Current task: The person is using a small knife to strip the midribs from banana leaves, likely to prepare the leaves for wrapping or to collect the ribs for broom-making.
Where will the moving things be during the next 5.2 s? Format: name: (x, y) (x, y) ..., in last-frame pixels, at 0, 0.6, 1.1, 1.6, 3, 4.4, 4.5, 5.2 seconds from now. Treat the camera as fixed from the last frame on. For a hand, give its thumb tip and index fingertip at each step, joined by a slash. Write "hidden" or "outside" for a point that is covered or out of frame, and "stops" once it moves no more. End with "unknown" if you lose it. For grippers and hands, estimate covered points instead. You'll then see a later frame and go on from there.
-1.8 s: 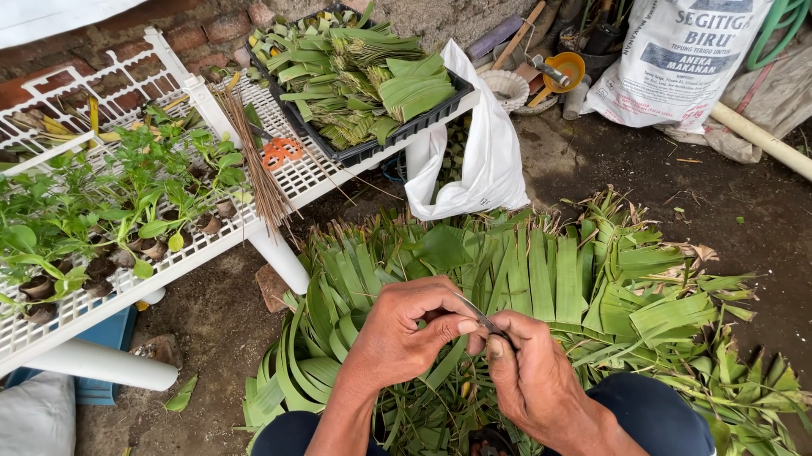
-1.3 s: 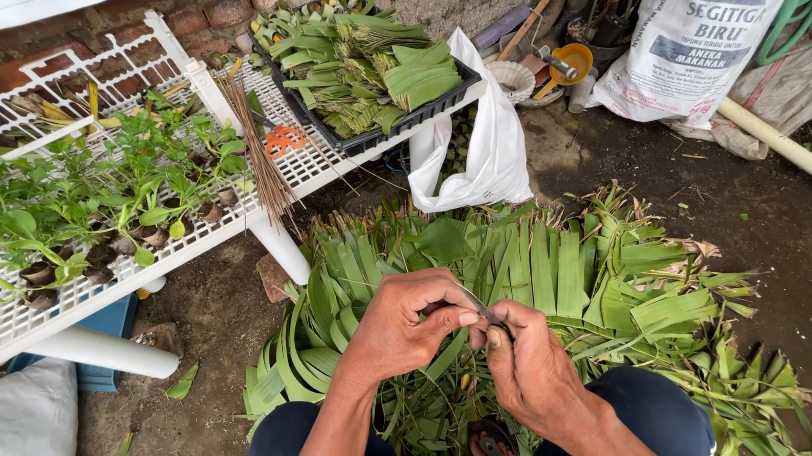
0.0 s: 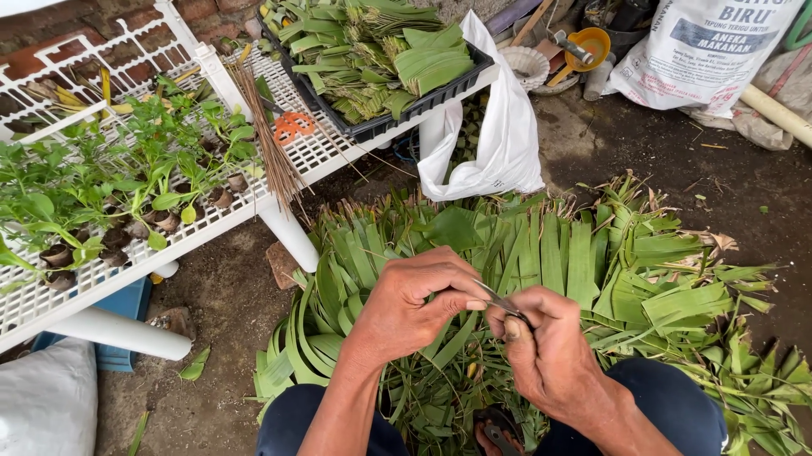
small black-handled knife: (511, 310) (516, 296) (527, 284) (531, 278) (508, 281) (447, 302) (445, 298) (304, 153)
thin leaf midrib: (381, 260) (502, 295) (494, 282) (491, 277) (611, 315) (391, 272) (385, 271) hidden
left hand: (483, 302)/(485, 302) (489, 295)/(490, 294) (489, 291)/(489, 282) (485, 285)/(485, 281) (493, 288)/(476, 235) (369, 235)/(384, 246) (360, 233)/(377, 248) (207, 223)/(219, 219)
right hand: (507, 326)/(509, 311) (514, 315)/(523, 270) (524, 306)/(530, 269) (528, 300)/(528, 264) (509, 296)/(521, 258) (444, 309)/(422, 312) (433, 317)/(415, 314) (300, 158)/(310, 175)

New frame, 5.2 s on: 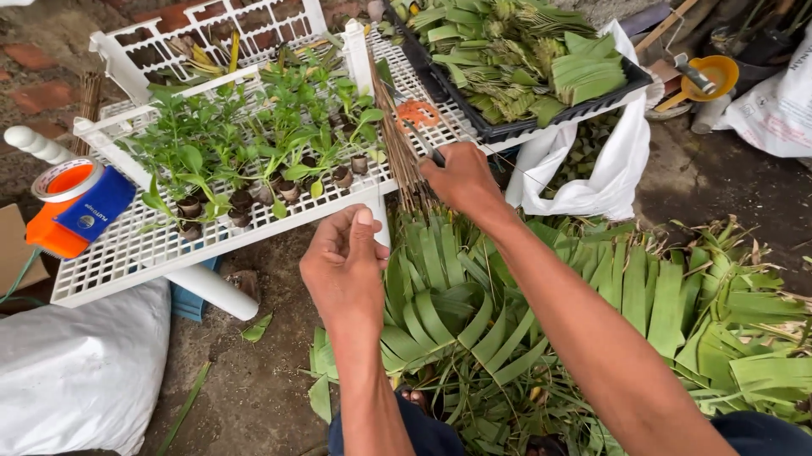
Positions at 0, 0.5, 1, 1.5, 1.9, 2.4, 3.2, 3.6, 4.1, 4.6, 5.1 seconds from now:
small black-handled knife: (433, 153) (531, 152) (496, 177) (570, 249) (600, 281) (579, 340) (561, 363) (615, 322) (692, 297) (693, 317) (719, 295)
thin leaf midrib: (456, 145) (456, 145) (455, 141) (492, 177) (504, 193) (488, 257) (496, 297) (540, 280) (597, 297) (492, 288) (500, 289)
left hand: (362, 214)/(365, 210) (373, 213)/(383, 209) (419, 215)/(429, 211) (447, 226)/(454, 228) (485, 241)/(481, 243) (452, 211)/(458, 204) (434, 209)/(447, 196) (507, 241)/(525, 235) (603, 309)/(621, 306) (602, 298)/(611, 290) (576, 282)/(587, 273)
right hand: (429, 158)/(432, 176) (509, 152)/(526, 183) (494, 190)/(498, 192) (541, 251)/(529, 250) (566, 288)/(548, 289) (563, 350)/(548, 347) (557, 374)/(550, 368) (595, 325)/(582, 320) (632, 299)/(630, 281) (632, 308)/(633, 295) (659, 282)/(659, 268)

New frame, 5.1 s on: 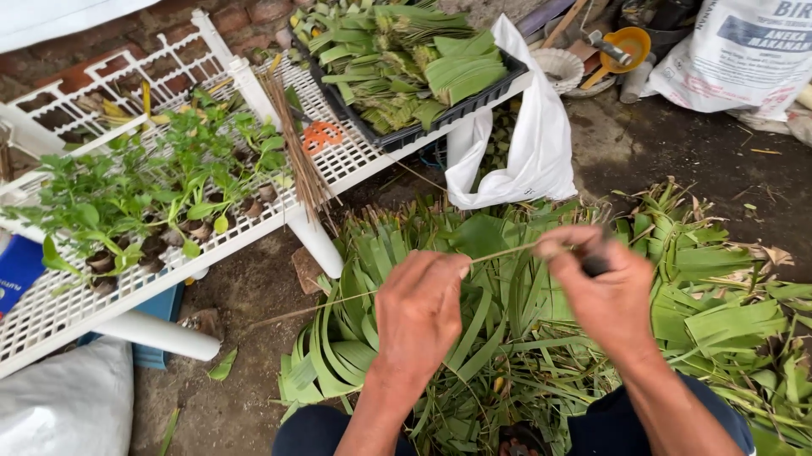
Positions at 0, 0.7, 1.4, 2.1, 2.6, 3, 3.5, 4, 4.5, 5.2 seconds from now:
small black-handled knife: (595, 257) (492, 309) (515, 304) (537, 273) (550, 273) (617, 236) (725, 214) (534, 179) (338, 178) (429, 182)
thin leaf midrib: (393, 289) (340, 285) (342, 282) (420, 242) (348, 282) (395, 265) (481, 197) (408, 120) hidden hidden
left hand: (459, 268)/(465, 258) (232, 250)/(231, 249) (220, 246)/(217, 238) (412, 251)/(416, 238) (457, 269)/(476, 272) (426, 259)/(436, 257) (299, 249)/(307, 243) (221, 251)/(219, 239) (197, 246)/(198, 239) (205, 248)/(204, 240)
right hand: (544, 254)/(543, 241) (474, 334)/(459, 339) (502, 327)/(490, 327) (496, 289)/(491, 274) (499, 281)/(497, 267) (560, 235)/(560, 226) (670, 200)/(673, 194) (493, 160)/(500, 154) (328, 177)/(322, 167) (425, 189)/(440, 187)

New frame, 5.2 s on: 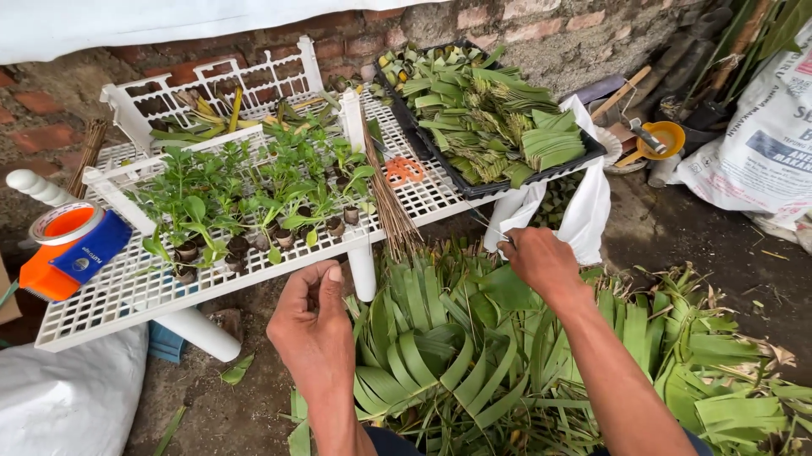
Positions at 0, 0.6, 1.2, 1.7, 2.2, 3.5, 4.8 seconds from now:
small black-handled knife: (509, 241) (564, 356) (557, 442) (646, 338) (668, 301) (645, 311) (639, 338)
thin leaf midrib: (482, 219) (495, 258) (446, 333) (485, 240) (419, 322) (416, 344) (411, 322)
left hand: (338, 275)/(335, 266) (406, 259)/(401, 253) (405, 254)/(425, 247) (491, 287)/(505, 263) (496, 320)/(522, 283) (566, 337)/(575, 335) (585, 341)/(596, 338)
right hand: (505, 247)/(517, 246) (539, 347)/(524, 327) (542, 434)/(529, 416) (608, 331)/(592, 315) (610, 298)/(605, 280) (603, 331)/(601, 336) (604, 341)/(594, 341)

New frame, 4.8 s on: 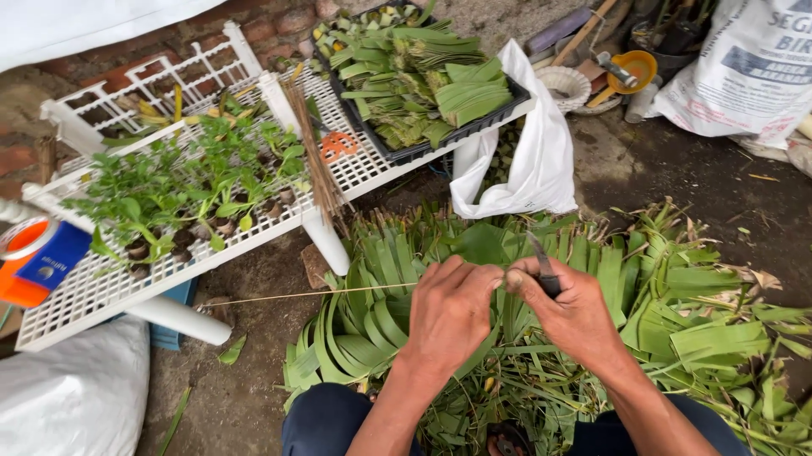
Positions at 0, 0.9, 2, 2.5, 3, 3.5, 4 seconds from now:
small black-handled knife: (547, 275) (548, 284) (561, 278) (576, 297) (583, 302) (562, 311) (556, 316)
thin leaf midrib: (349, 290) (386, 290) (491, 260) (444, 272) (429, 290) (424, 303) (431, 295)
left hand: (488, 285)/(496, 280) (234, 245)/(231, 233) (482, 269)/(480, 260) (535, 309)/(542, 304) (532, 318)/(541, 313) (529, 321)/(528, 318) (537, 321)/(537, 321)
right hand: (514, 283)/(507, 284) (522, 297)/(512, 293) (571, 292)/(542, 269) (563, 320)/(554, 302) (563, 323)/(550, 312) (564, 331)/(549, 312) (559, 342)/(554, 314)

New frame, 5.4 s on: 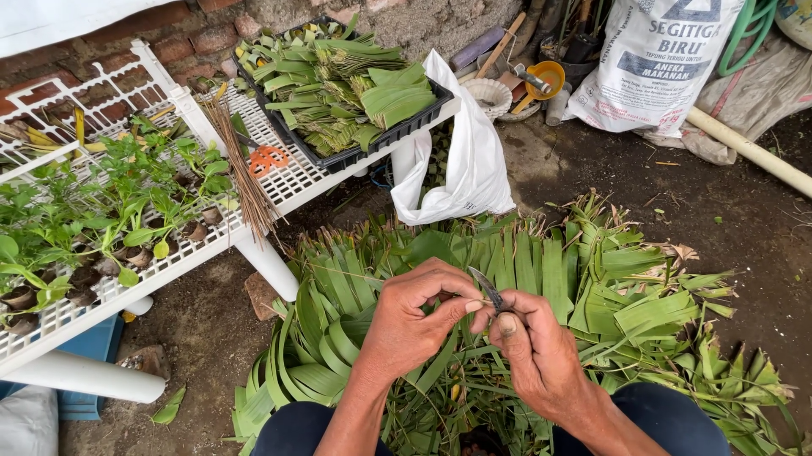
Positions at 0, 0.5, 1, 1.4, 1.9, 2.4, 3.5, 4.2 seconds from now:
small black-handled knife: (496, 300) (496, 316) (498, 316) (495, 315) (493, 316) (494, 311) (490, 333) (501, 319)
thin leaf midrib: (378, 280) (386, 269) (386, 273) (383, 274) (384, 274) (389, 270) (392, 263) (391, 261)
left hand: (476, 306)/(477, 302) (472, 316)/(475, 313) (471, 318)/(477, 313) (469, 318)/(474, 314) (466, 317)/(470, 314) (468, 316)/(475, 312) (474, 328)/(466, 326) (477, 318)/(474, 316)
right hand: (502, 325)/(495, 300) (500, 333)/(499, 308) (503, 337)/(500, 310) (498, 334)/(498, 309) (490, 336)/(495, 309) (491, 334)/(498, 308) (489, 347)/(487, 328) (496, 340)/(492, 324)

